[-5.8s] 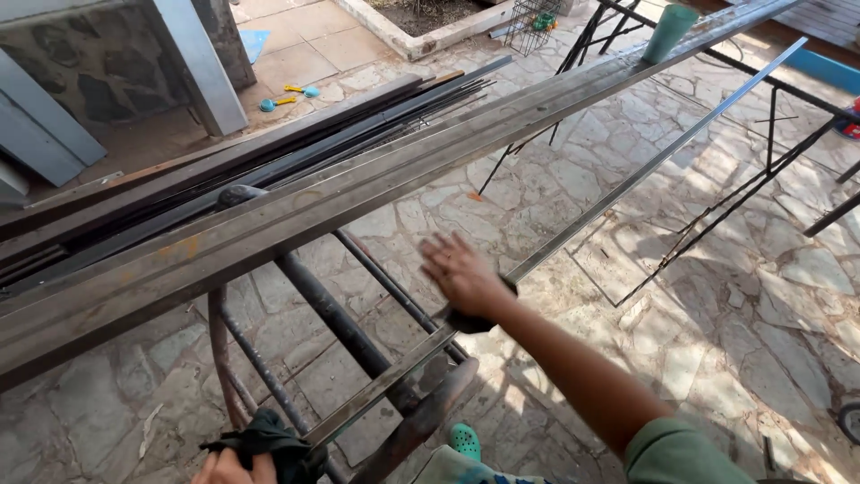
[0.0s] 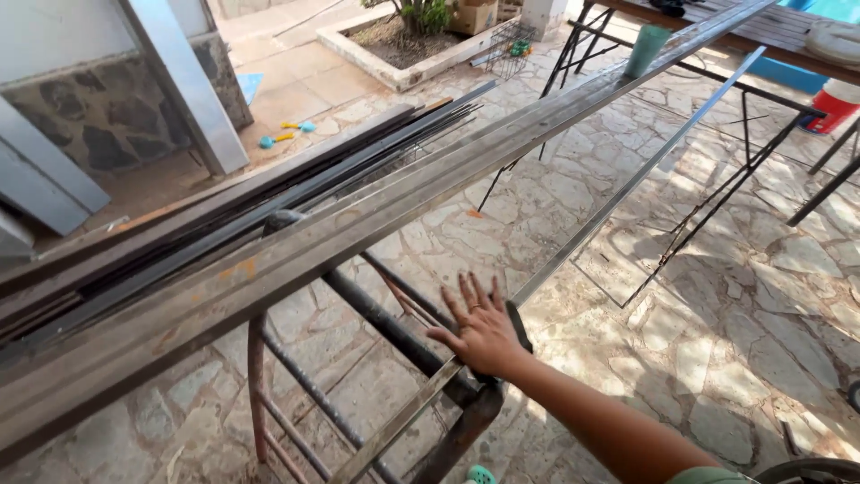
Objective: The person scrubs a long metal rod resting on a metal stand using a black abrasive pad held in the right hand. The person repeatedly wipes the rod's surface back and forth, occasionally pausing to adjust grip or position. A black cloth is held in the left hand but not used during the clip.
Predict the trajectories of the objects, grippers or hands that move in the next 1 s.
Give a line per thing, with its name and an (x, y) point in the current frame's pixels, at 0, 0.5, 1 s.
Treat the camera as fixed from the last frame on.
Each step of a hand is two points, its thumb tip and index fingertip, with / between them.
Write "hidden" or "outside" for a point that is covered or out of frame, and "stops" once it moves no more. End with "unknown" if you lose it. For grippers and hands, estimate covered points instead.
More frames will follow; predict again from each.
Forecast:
black abrasive pad: (505, 331) (500, 314) (483, 339)
right hand: (423, 327)/(441, 284) (421, 310)/(446, 272) (391, 336)/(406, 285)

